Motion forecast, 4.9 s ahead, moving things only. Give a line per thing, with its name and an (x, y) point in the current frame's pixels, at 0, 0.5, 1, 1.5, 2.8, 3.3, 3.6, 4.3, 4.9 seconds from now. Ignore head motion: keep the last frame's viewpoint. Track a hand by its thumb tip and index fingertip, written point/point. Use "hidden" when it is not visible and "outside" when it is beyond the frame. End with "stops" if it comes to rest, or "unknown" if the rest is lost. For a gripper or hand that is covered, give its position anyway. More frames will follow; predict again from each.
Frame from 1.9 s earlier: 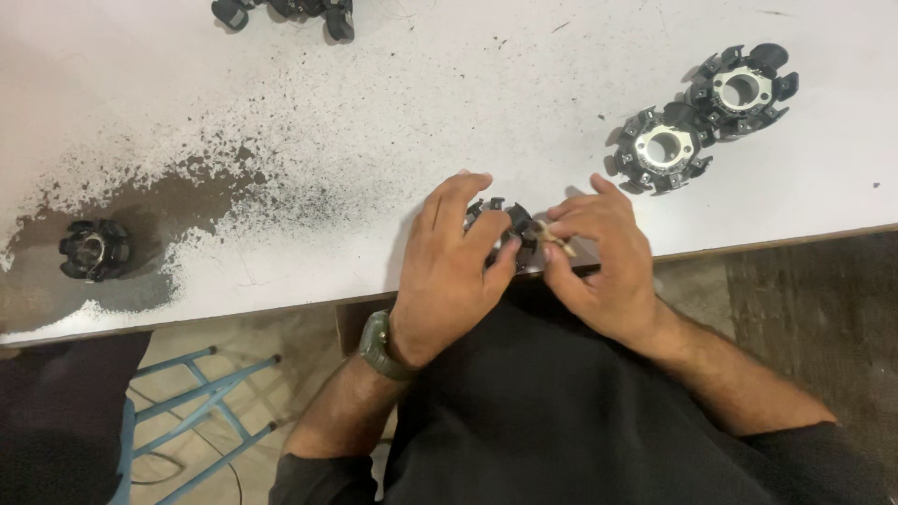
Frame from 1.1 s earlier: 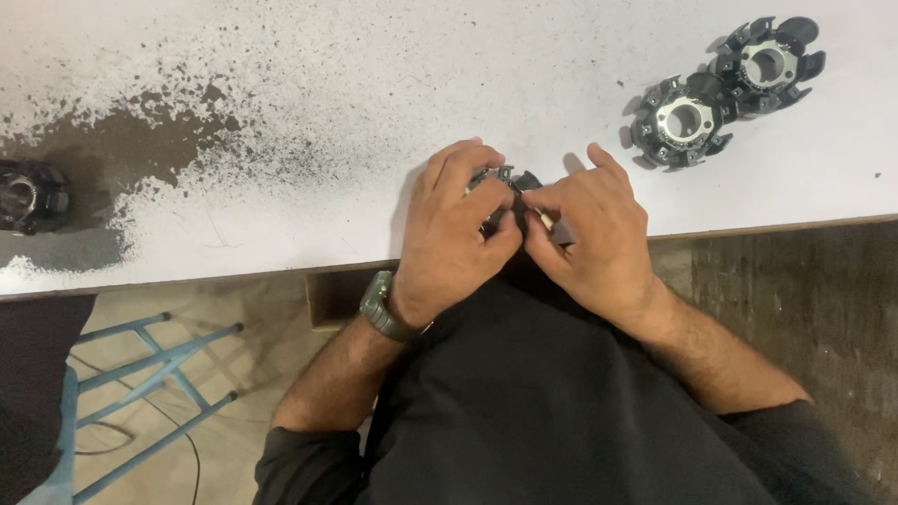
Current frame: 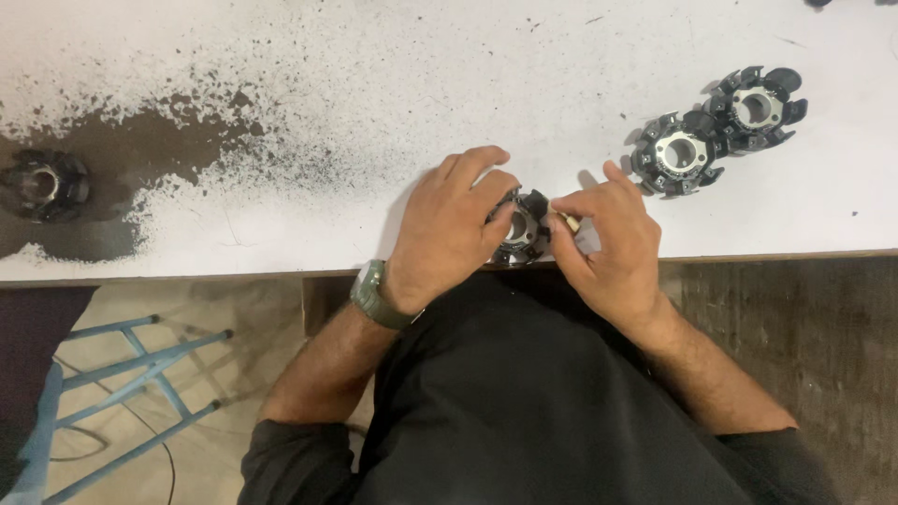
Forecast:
small blade with cream taped handle: (567, 220) (552, 217) (547, 235) hidden (627, 194) (534, 224) stops
black stator with metal hub: (514, 227) (524, 228) (522, 227) (521, 228) (671, 153) stops
black stator with metal hub: (43, 185) (43, 185) (43, 185) (43, 185) (485, 209) (494, 212) stops
left hand: (510, 210)/(508, 185) (507, 227)/(514, 206) (502, 219)/(502, 203) (505, 231)/(506, 216) (499, 246)/(487, 178) (492, 225)/(481, 199) (493, 217)/(492, 199) (499, 214)/(489, 212) (494, 213)/(486, 210)
right hand: (557, 217)/(563, 207) (545, 215)/(551, 206) (533, 231)/(538, 218) (536, 228)/(538, 220) (623, 195)/(639, 185) (525, 224)/(530, 205) (522, 224)/(525, 206) stops

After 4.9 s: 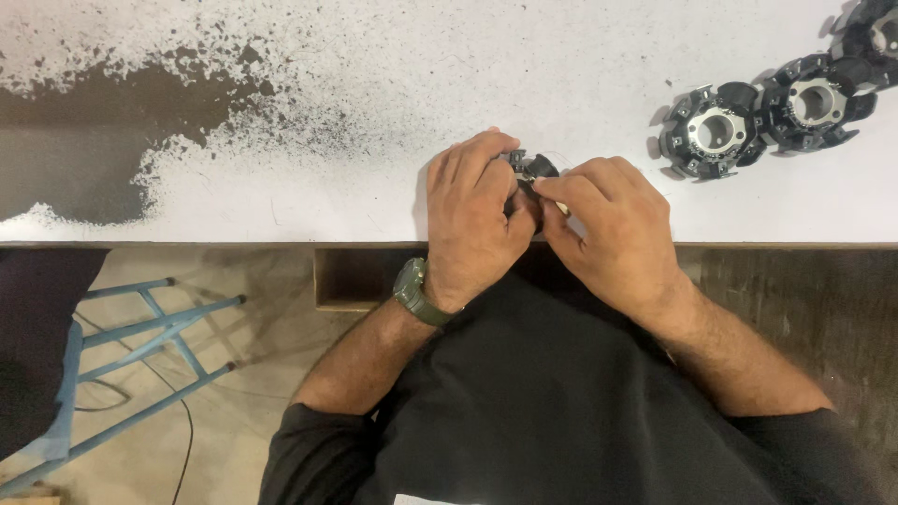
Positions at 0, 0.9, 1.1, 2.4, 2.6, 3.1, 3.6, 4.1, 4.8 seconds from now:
small blade with cream taped handle: (558, 205) (563, 191) (561, 190) (616, 140) (615, 162) (652, 135) (574, 206) (565, 209) (578, 213)
black stator with metal hub: (522, 188) (518, 194) (524, 198) (602, 137) (663, 83) stops
black stator with metal hub: hidden outside outside outside outside (510, 179) (531, 194) (531, 190) (540, 194)
left hand: (519, 190)/(510, 186) (498, 185)/(502, 162) (505, 200)/(514, 178) (450, 78)/(427, 54) outside (552, 214)/(491, 121) (528, 199)/(520, 180) (533, 207)/(529, 190) (533, 198)/(528, 191)
right hand: (551, 202)/(546, 184) (546, 193)/(553, 176) (545, 194)/(550, 178) (597, 135)/(604, 128) (605, 149)/(613, 143) (641, 141)/(651, 127) (558, 205)/(565, 189) (554, 205)/(560, 189) (568, 211)/(566, 191)

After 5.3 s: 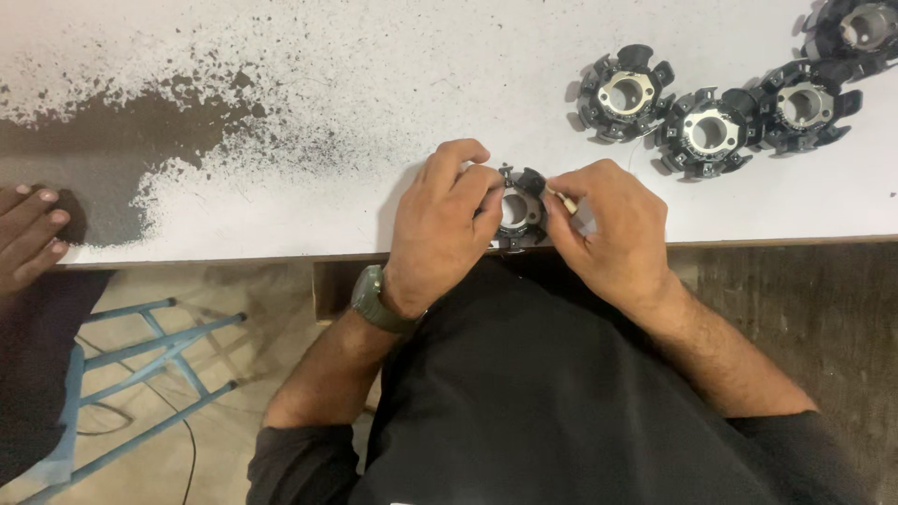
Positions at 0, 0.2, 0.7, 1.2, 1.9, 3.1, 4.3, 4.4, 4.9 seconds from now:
small blade with cream taped handle: (565, 202) (564, 206) (558, 208) (544, 218) (554, 209) (591, 193) (600, 195) stops
black stator with metal hub: (862, 31) (862, 31) (862, 31) (862, 31) (862, 31) (862, 31) outside outside (837, 189)
black stator with metal hub: (514, 209) (513, 213) (513, 214) (515, 217) (520, 217) (530, 215) (847, 134) (887, 151) outside
left hand: (498, 197)/(495, 182) (500, 208)/(496, 193) (505, 208)/(507, 190) (501, 203)/(495, 189) (499, 212)/(497, 193) (528, 226)/(488, 155) (845, 72)/outside (868, 78)/outside (802, 234)/outside
right hand: (550, 199)/(556, 185) (547, 202)/(552, 188) (542, 208)/(546, 192) (531, 214)/(534, 200) (542, 208)/(550, 197) (581, 200)/(586, 196) (753, 175)/(821, 142) (787, 185)/(864, 157) (870, 230)/outside

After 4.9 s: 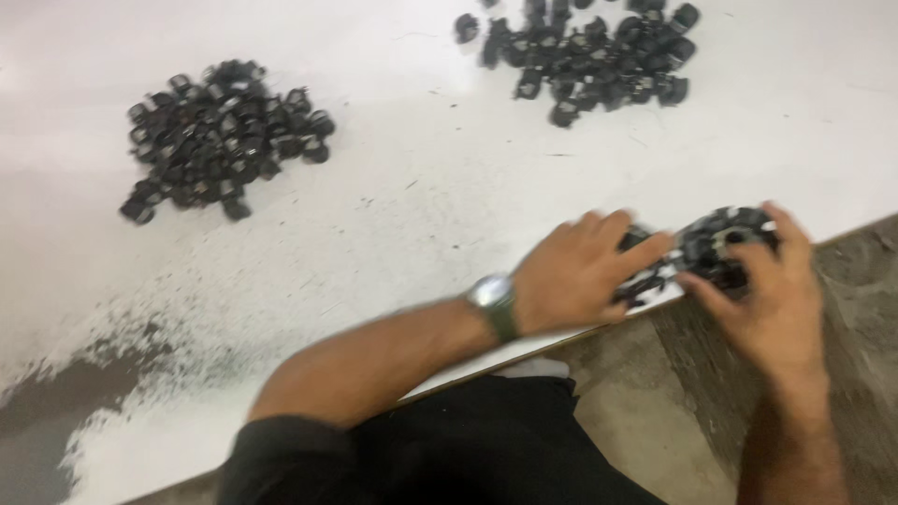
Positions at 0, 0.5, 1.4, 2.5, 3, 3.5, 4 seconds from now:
small blade with cream taped handle: (465, 325) (465, 325) (314, 308) (453, 287) (464, 317) (401, 385) (443, 325)
bunch of small black coils: hidden hidden hidden (254, 207) (312, 313) (319, 314) (319, 314)
small black coil: hidden hidden hidden hidden hidden (352, 375) (433, 344)
left hand: (636, 302)/(675, 236) (472, 195)/(479, 176) (399, 447)/(393, 388) (290, 210)/(258, 187) (375, 360)/(339, 309) (362, 385)/(351, 357) (384, 394)/(387, 354)
right hand: (694, 277)/(742, 245) (517, 322)/(516, 294) (323, 318)/(311, 295) (456, 298)/(462, 298) (467, 329)/(478, 323) (428, 412)/(402, 407) (442, 367)/(441, 337)

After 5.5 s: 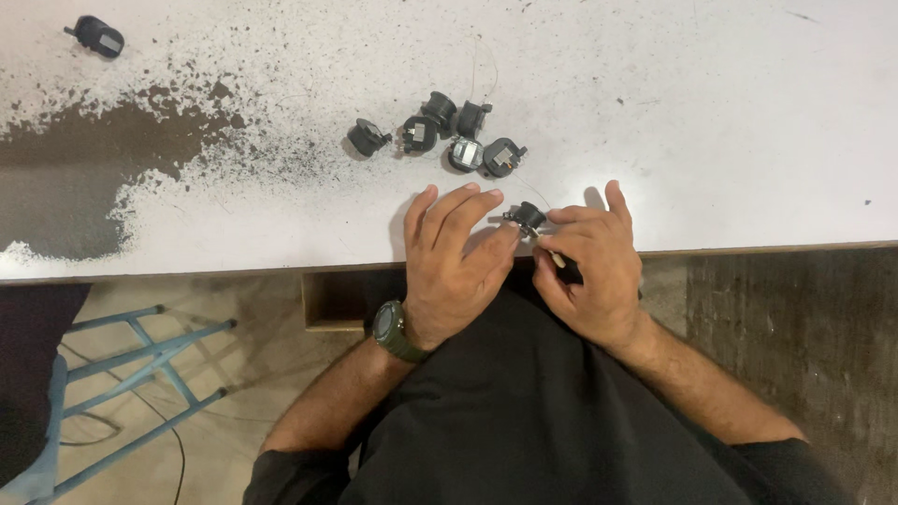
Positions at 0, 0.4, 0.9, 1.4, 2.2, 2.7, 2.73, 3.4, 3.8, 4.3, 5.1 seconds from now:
small blade with cream taped handle: (539, 238) (536, 239) (529, 252) (536, 230) (546, 195) (549, 201) (551, 199) (551, 270) (680, 169) (564, 199) (569, 197)
small black coil: (526, 217) (528, 218) (524, 216) (520, 213) (526, 220) (527, 228) (527, 228) (533, 234) (762, 43) stops
small black coil: (502, 157) (502, 157) (502, 157) (502, 157) (502, 157) (502, 157) (502, 157) (502, 157) (522, 189) (543, 225) (544, 218)
left hand: (509, 239)/(514, 227) (514, 242)/(517, 233) (507, 238)/(508, 228) (500, 238)/(504, 231) (492, 237)/(495, 228) (498, 238)/(496, 227) (499, 238)/(495, 229) (514, 252)/(505, 244) (503, 157)/(545, 128) (543, 248)/(527, 213) (520, 274)/(517, 249)
right hand: (542, 251)/(547, 242) (536, 252)/(544, 245) (532, 255)/(538, 257) (530, 247)/(526, 242) (524, 245)/(538, 210) (530, 248)/(539, 216) (530, 248)/(540, 216) (539, 260)/(546, 253) (656, 195)/(644, 191) (543, 251)/(550, 212) (540, 245)/(558, 211)

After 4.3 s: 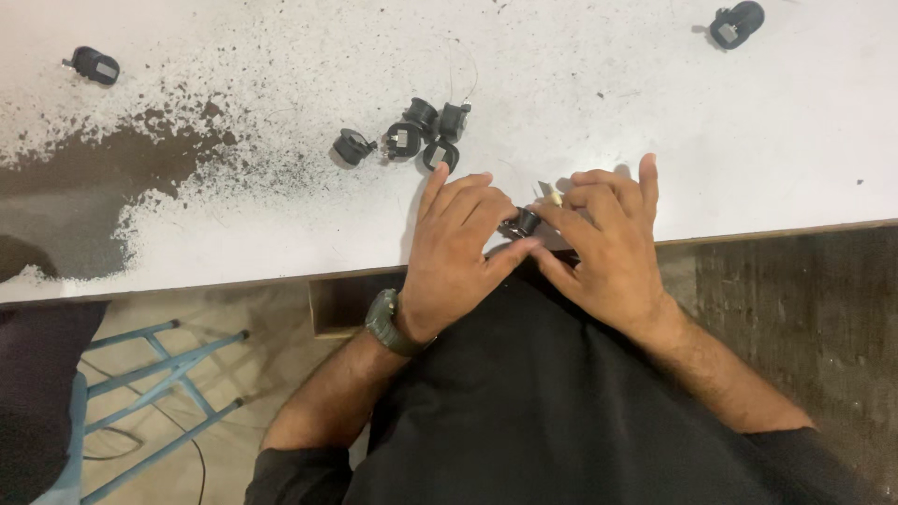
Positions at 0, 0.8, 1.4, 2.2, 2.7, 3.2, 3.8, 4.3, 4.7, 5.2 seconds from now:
small blade with cream taped handle: (551, 195) (556, 192) (568, 205) (549, 253) (548, 254) (550, 256) (540, 245) (566, 185) (547, 193) (547, 197)
left hand: (533, 245)/(513, 210) (509, 271)/(503, 246) (506, 232)/(501, 222) (517, 233)/(514, 231) (509, 239)/(509, 232) (516, 229)/(512, 224) (506, 235)/(507, 223) (508, 233)/(502, 193) (499, 233)/(498, 219) (506, 230)/(501, 217)
right hand: (534, 247)/(538, 208) (531, 241)/(546, 207) (543, 240)/(550, 218) (537, 247)/(542, 237) (537, 246)/(543, 238) (538, 247)/(542, 239) (539, 240)/(542, 246) (550, 231)/(548, 203) (527, 243)/(536, 207) (528, 248)/(536, 213)

